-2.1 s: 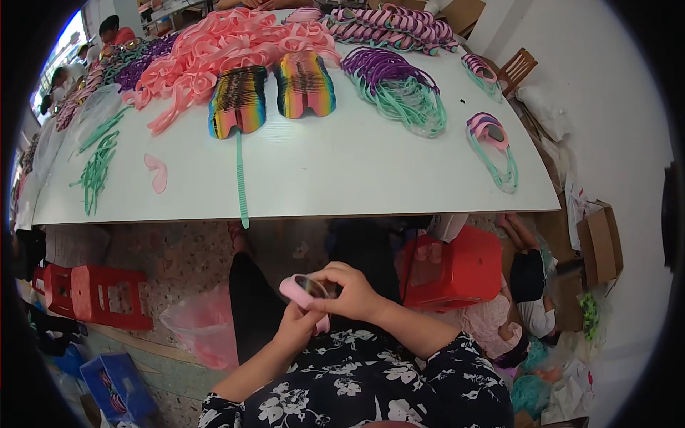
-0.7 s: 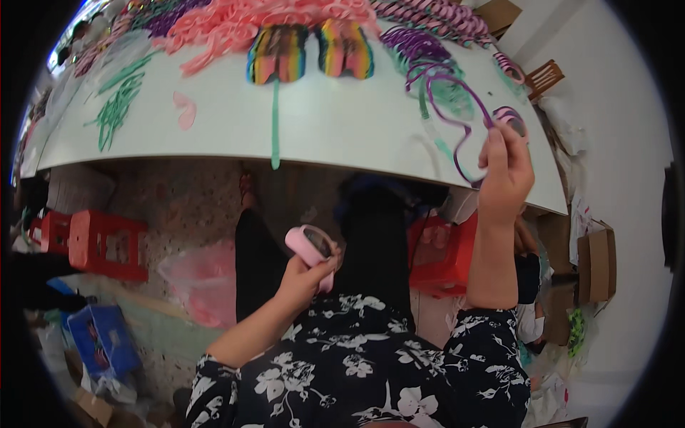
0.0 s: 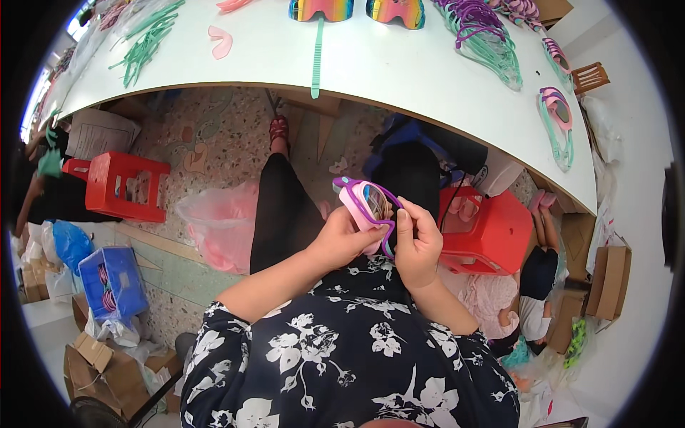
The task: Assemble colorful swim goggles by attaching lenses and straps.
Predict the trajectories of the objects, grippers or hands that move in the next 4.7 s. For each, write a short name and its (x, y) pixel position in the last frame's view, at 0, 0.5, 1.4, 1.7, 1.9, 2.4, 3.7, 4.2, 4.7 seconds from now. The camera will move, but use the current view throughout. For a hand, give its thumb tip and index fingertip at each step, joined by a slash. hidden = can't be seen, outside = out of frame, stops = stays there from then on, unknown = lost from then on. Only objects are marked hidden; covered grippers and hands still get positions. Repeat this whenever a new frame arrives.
pink goggle seal with mirrored lens: (369, 210) (374, 195) (390, 190) (411, 216) (409, 220) (408, 221) (406, 226) (416, 226) (412, 223)
purple goggle frame with green strap: (376, 214) (379, 195) (391, 191) (413, 216) (409, 219) (411, 219) (409, 222) (419, 222) (413, 219)
left hand: (385, 227)/(387, 208) (383, 200)/(383, 188) (382, 249)/(380, 225) (420, 214)/(411, 181) (414, 216)/(409, 188) (413, 219)/(413, 197) (401, 208)/(401, 209) (414, 208)/(410, 203) (409, 203)/(404, 201)
right hand: (399, 214)/(400, 201) (395, 205)/(394, 202) (421, 181)/(425, 174) (423, 198)/(420, 188) (418, 197)/(416, 186) (425, 221)/(429, 214) (419, 218)/(419, 205) (422, 216)/(425, 206) (423, 213)/(424, 205)

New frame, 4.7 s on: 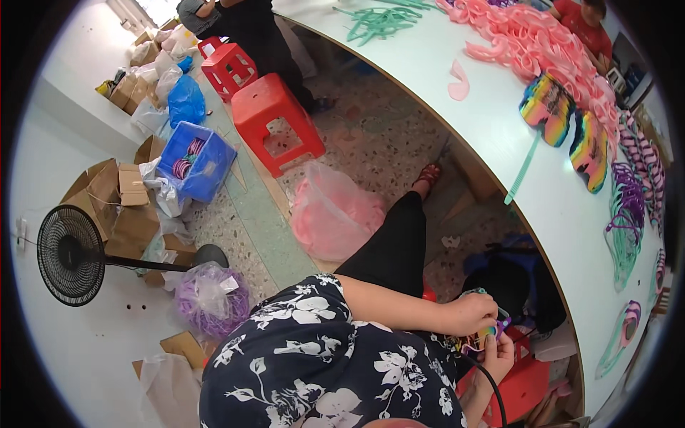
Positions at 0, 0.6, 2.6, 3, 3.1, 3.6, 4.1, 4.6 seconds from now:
pink goggle seal with mirrored lens: (479, 337) (479, 335) (477, 294) (477, 291) (476, 289) (474, 288) stops
purple goggle frame with green strap: (483, 335) (479, 333) (476, 289) (476, 289) (475, 286) (474, 285) stops
left hand: (492, 323)/(489, 318) (497, 320)/(488, 321) (315, 70)/(301, 54) (318, 63)/(303, 48) (316, 63)/(302, 47) unknown
right hand: (492, 336)/(496, 331) (503, 322)/(497, 319) (486, 279)/(499, 280) (485, 278)/(497, 279) (483, 277)/(495, 278) stops

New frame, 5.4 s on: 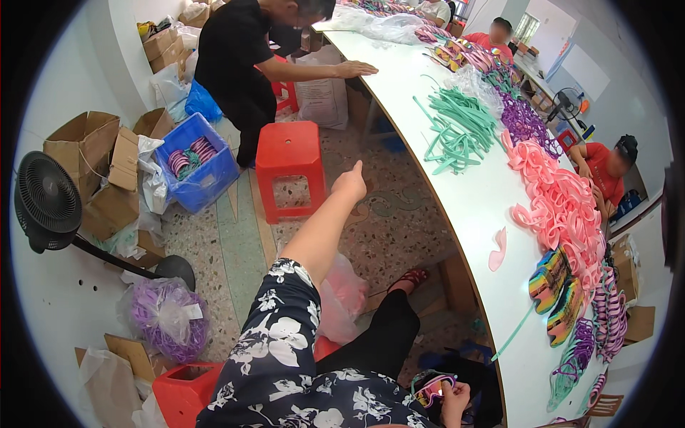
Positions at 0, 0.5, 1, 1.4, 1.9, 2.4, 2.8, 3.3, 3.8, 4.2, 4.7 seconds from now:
left hand: (358, 187)/(357, 161) (370, 224)/(374, 201) (365, 254)/(370, 235) (373, 293)/(378, 272) (371, 314)/(374, 292) (366, 319)/(369, 300) (362, 321)/(365, 303) (353, 329)/(355, 314) (340, 341)/(345, 328) stops

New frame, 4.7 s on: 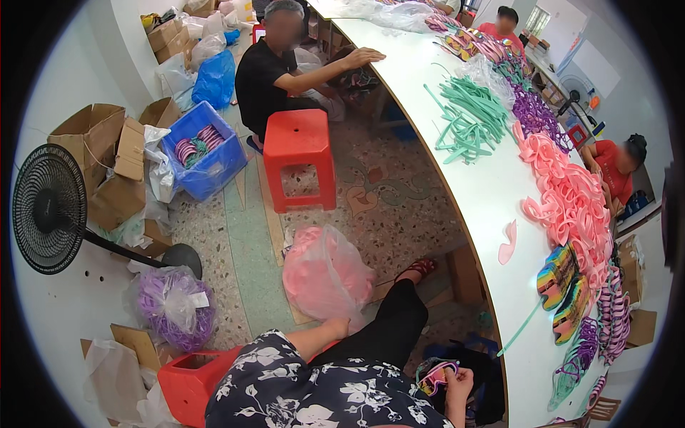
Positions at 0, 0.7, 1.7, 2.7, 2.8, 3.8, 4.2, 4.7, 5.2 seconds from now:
left hand: (345, 333)/(348, 320) (364, 138)/(362, 115) (359, 153)/(359, 128) (355, 158)/(356, 132) (355, 158)/(356, 132) (350, 177)/(352, 149) (350, 181)/(352, 153) (350, 185)/(351, 157) (359, 207)/(363, 185)

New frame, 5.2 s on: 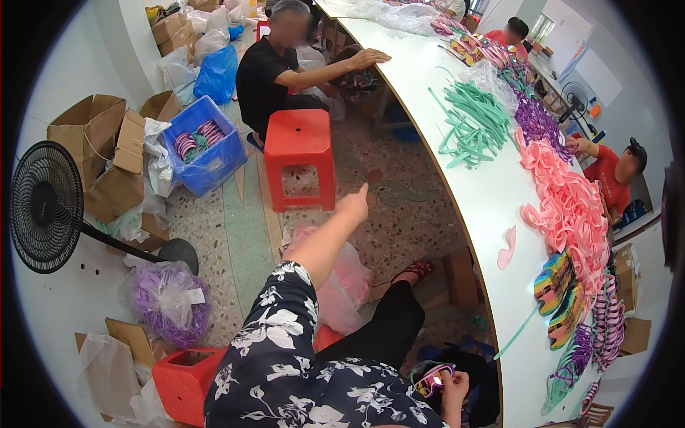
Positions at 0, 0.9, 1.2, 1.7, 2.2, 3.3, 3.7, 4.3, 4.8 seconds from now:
pink goggle seal with mirrored lens: (435, 379) (434, 380) (441, 385) (439, 391) (426, 406) (428, 417) stops
purple goggle frame with green strap: (435, 377) (434, 378) (440, 383) (439, 389) (426, 403) (431, 416) (434, 417) (431, 418) (428, 417)
left hand: (360, 208)/(365, 186) (400, 340)/(406, 323) (405, 340)/(410, 323) (406, 342)/(411, 324) (413, 344)/(418, 331) (438, 408)/(440, 403) (438, 410)/(442, 407) (420, 416)/(420, 411) (422, 418)/(423, 411)
right hand: (446, 372)/(451, 374) (447, 371)/(452, 373) (454, 377)/(458, 379) (453, 383)/(457, 385) (437, 401)/(443, 402) (433, 414)/(441, 414) (434, 416)/(442, 414) (437, 419)/(443, 416) (433, 417)/(437, 414)

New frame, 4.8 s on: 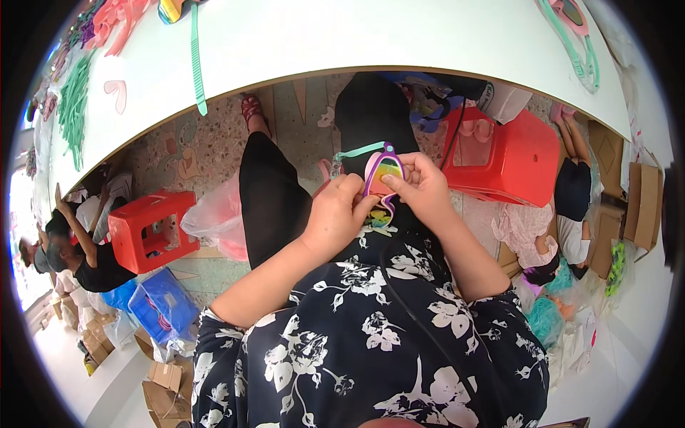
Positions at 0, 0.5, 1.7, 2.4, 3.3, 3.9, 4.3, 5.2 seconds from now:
pink goggle seal with mirrored lens: (381, 190) (381, 198) (389, 193) (403, 172) (403, 182) (402, 196) stops
purple goggle frame with green strap: (382, 186) (382, 196) (389, 195) (405, 176) (401, 184) (403, 190) stops
left hand: (374, 199)/(357, 197) (375, 198)/(360, 193) (372, 172)/(373, 151) (394, 168)/(396, 141) (400, 150)/(394, 161) (400, 173)/(392, 176) (402, 177)/(394, 180) (396, 181)/(393, 181)
right hand: (389, 177)/(392, 163) (397, 188)/(373, 168) (397, 194)/(405, 169) (416, 146)/(418, 151) (406, 157)/(394, 151) (410, 182)/(408, 174) (412, 192)/(401, 177) (405, 201)/(393, 188)

